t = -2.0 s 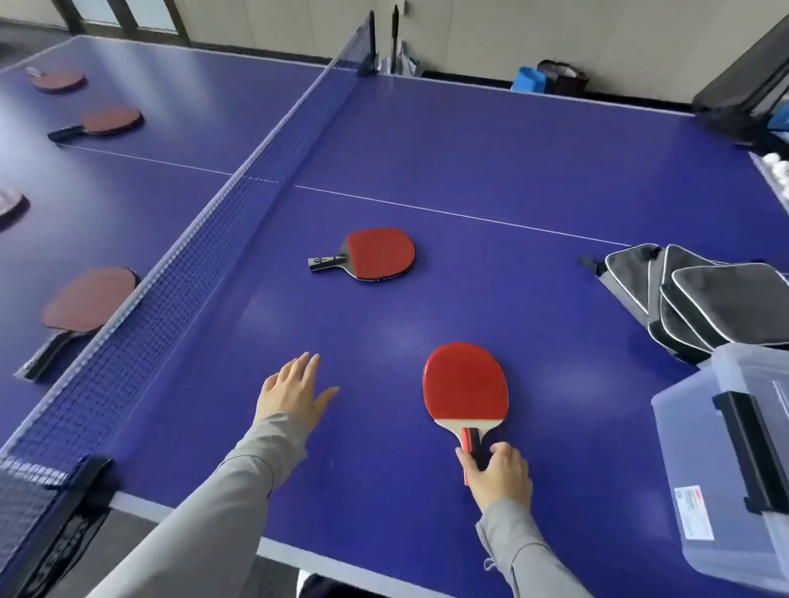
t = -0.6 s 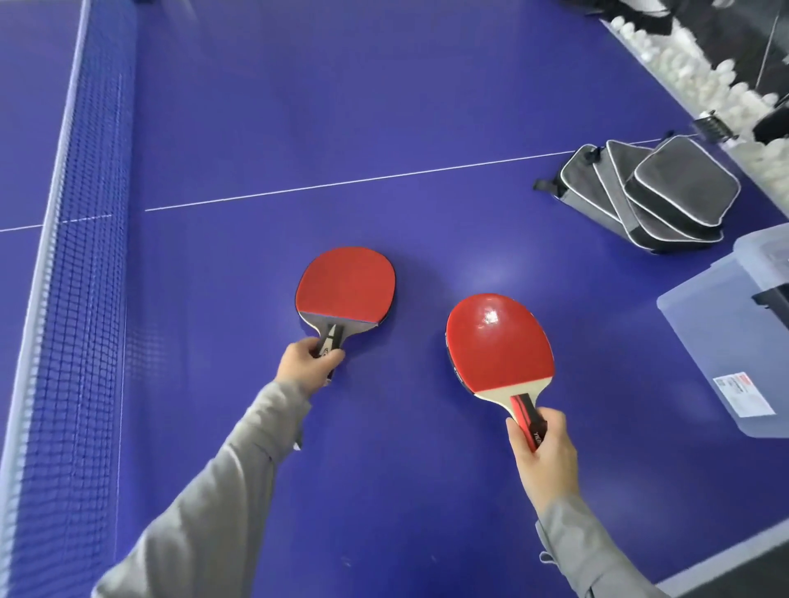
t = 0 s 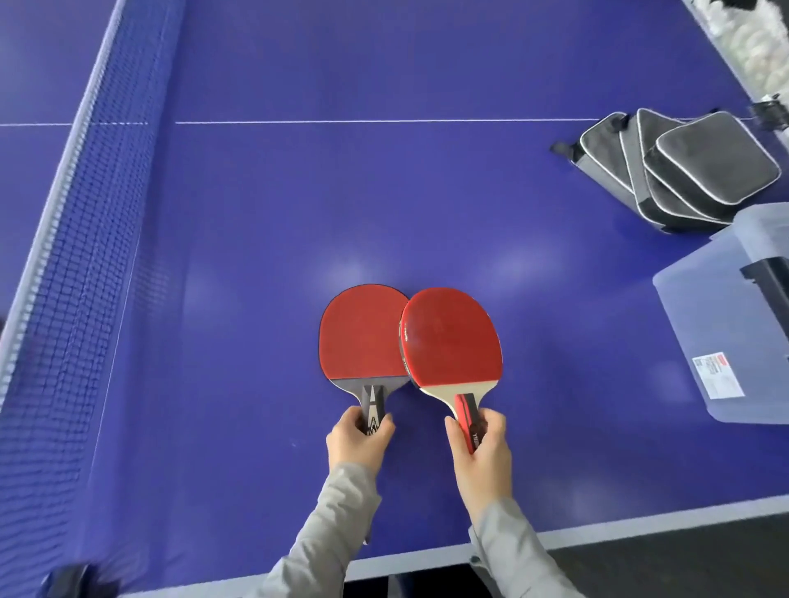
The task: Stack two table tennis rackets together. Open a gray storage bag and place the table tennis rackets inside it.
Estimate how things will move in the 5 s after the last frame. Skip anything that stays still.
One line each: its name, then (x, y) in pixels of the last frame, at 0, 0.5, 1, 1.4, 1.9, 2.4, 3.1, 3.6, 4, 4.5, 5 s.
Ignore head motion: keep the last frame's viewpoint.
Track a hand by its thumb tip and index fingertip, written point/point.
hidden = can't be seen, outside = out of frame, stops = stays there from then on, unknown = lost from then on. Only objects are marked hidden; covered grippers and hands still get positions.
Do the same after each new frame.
red racket with red-and-black handle: (451, 350) (393, 340) (378, 346) (375, 345) (322, 345) (200, 391) (194, 398) (193, 397) (186, 403) stops
red racket with gray-and-black handle: (364, 344) (340, 366) (361, 365) (363, 361) (297, 372) (159, 423) (141, 427) (146, 423) hidden hidden hidden
left hand: (386, 416)/(370, 434) (384, 441)/(379, 414) (392, 467)/(390, 418) (391, 422)/(386, 413) (327, 418)/(326, 436) (188, 478)/(198, 475) (171, 488)/(171, 482) (174, 489)/(173, 485) (238, 480)/(168, 438) (607, 449)/(564, 380) (752, 325)/(703, 266)
right hand: (448, 420)/(468, 416) (406, 406)/(411, 402) (374, 413)/(388, 408) (411, 413)/(422, 396) (409, 440)/(428, 388) (399, 452)/(412, 396) (399, 453)/(411, 397) (398, 451)/(410, 394) (464, 451)/(482, 393) (743, 474)/(775, 415) outside

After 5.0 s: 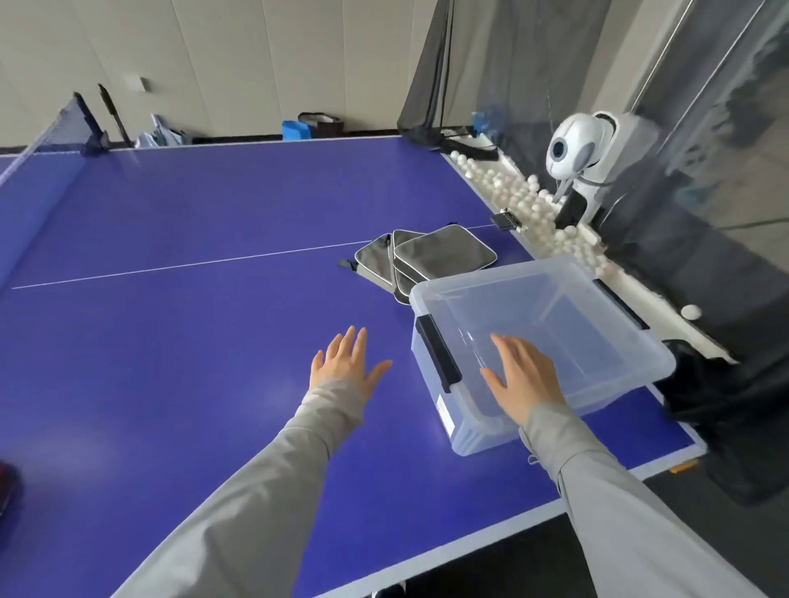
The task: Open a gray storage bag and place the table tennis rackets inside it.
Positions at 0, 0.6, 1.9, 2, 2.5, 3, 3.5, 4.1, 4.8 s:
gray zippered racket bag: (445, 253) (445, 253) (438, 242) (440, 232) (365, 199) (177, 338) (151, 401) (132, 417) (132, 380)
left hand: (385, 358)/(358, 324) (447, 275)/(418, 280) (432, 277)/(417, 292) (433, 277)/(414, 295) (288, 222)/(261, 217) (123, 312)/(127, 308) (132, 383)/(112, 370) (113, 396)/(89, 380) (32, 346)/(31, 345)
right hand: (486, 366)/(495, 334) (504, 261)/(512, 245) (473, 214)/(484, 218) (474, 201)/(485, 204) (412, 159)/(424, 152) (216, 275)/(218, 252) (128, 316)/(110, 315) (173, 314)/(168, 315) (225, 321)/(217, 321)

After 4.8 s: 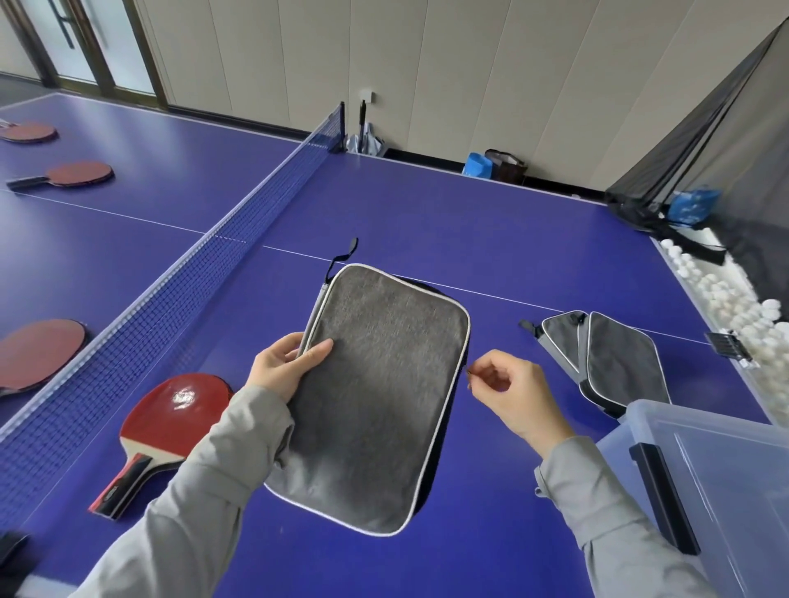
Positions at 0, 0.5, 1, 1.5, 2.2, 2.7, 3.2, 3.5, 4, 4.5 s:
gray zippered racket bag: (374, 397) (370, 361) (384, 362) (369, 375) (424, 420) (409, 449) (365, 471) (356, 473) (350, 472) (350, 472)
left hand: (329, 343)/(328, 340) (315, 331)/(304, 337) (325, 351)/(312, 364) (318, 367)/(308, 383) (453, 432)/(423, 397) (346, 470)/(358, 424) (260, 501)/(254, 456) (260, 495)/(250, 447) (183, 489)/(155, 448) (142, 498)/(125, 495)
right hand: (470, 380)/(469, 380) (450, 451)/(451, 457) (413, 472)/(411, 476) (434, 444)/(428, 459) (447, 460)/(436, 446) (463, 495)/(463, 462) (460, 527)/(470, 502) (446, 542)/(468, 496) (409, 540)/(430, 495) (408, 541)/(430, 496)

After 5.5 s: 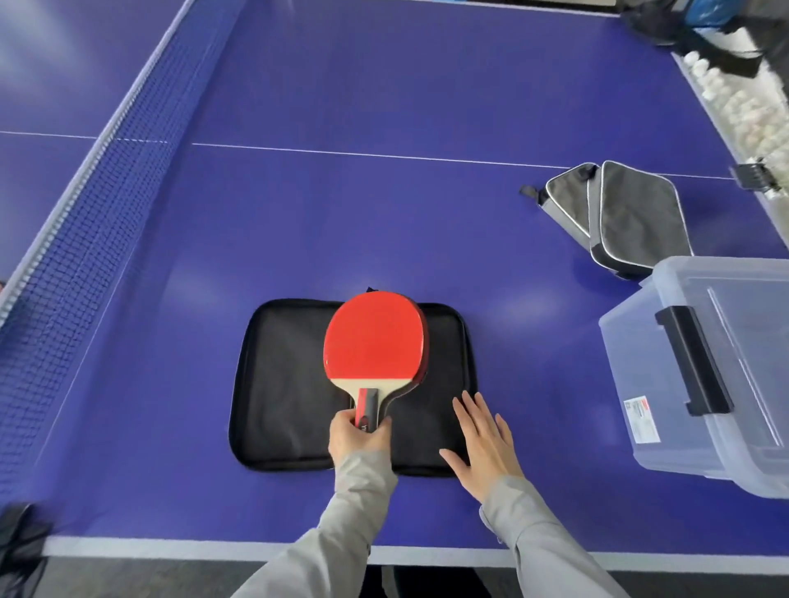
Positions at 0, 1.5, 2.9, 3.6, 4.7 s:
red racket with red-and-black handle: (374, 348) (416, 366) hidden hidden hidden
gray zippered racket bag: (351, 388) (360, 389) (423, 387) (438, 392) (387, 347)
left hand: (384, 417)/(370, 424) (262, 439)/(242, 431) (394, 363)/(370, 361) (422, 373)/(395, 358) (364, 343)/(325, 343)
right hand: (445, 443)/(458, 395) (454, 458)/(468, 408) (469, 399)/(479, 364) (493, 398)/(501, 374) (494, 403)/(499, 411)

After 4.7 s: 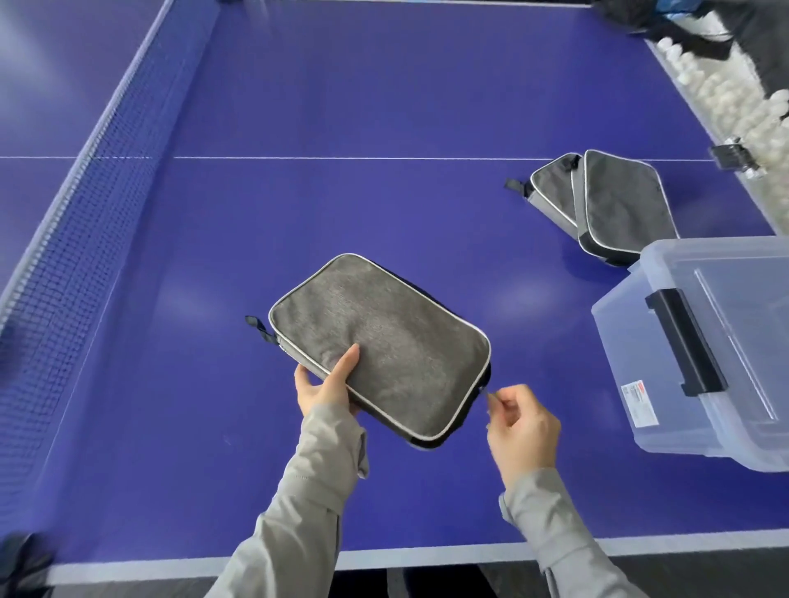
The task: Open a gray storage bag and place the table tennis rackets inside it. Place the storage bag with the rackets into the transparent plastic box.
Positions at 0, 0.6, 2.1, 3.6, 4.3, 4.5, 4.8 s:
gray zippered racket bag: (381, 348) (353, 360) (163, 403) (169, 394) stops
left hand: (358, 345)/(320, 347) (315, 364)/(292, 332) (120, 385)/(119, 360) (267, 378)/(245, 328) (641, 470)/(610, 391) (742, 472)/(702, 389) (763, 401)/(703, 334)
right hand: (491, 397)/(497, 404) (431, 325)/(434, 328) (357, 419)/(376, 377) (372, 419)/(403, 369) (759, 529)/outside outside outside

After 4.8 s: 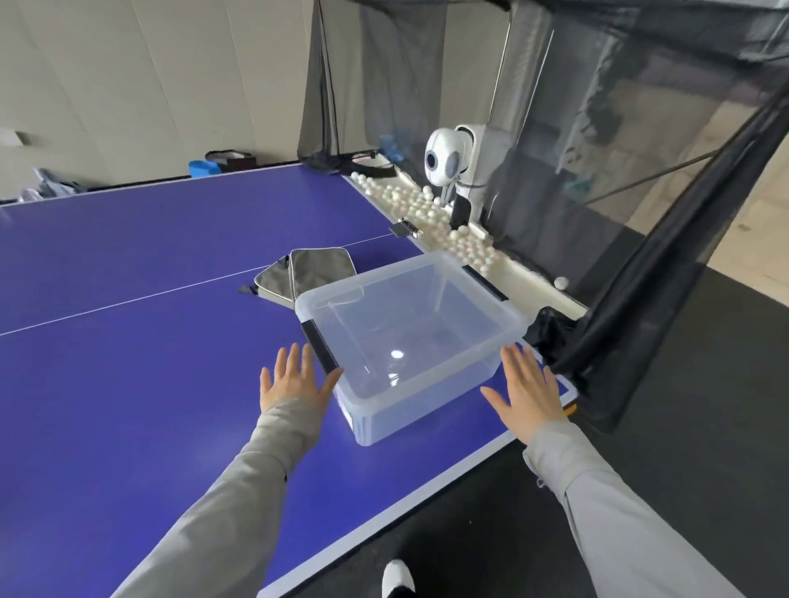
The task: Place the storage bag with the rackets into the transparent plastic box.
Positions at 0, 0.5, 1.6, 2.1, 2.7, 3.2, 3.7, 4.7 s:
transparent plastic box lid: (409, 323) (409, 323) (409, 323) (409, 323) (413, 328) (373, 276) (215, 286) (148, 344)
left hand: (337, 366)/(302, 340) (352, 335)/(301, 330) (337, 355)/(322, 352) (340, 344)/(300, 350) (361, 354)/(316, 356) (320, 314)/(253, 309) (134, 330)/(75, 339) (83, 382)/(43, 385)
right hand: (485, 382)/(508, 342) (487, 296)/(502, 274) (473, 291)/(470, 285) (479, 290)/(478, 273) (478, 301)/(482, 283) (440, 259)/(446, 235) (298, 263)/(320, 246) (210, 340)/(243, 317)

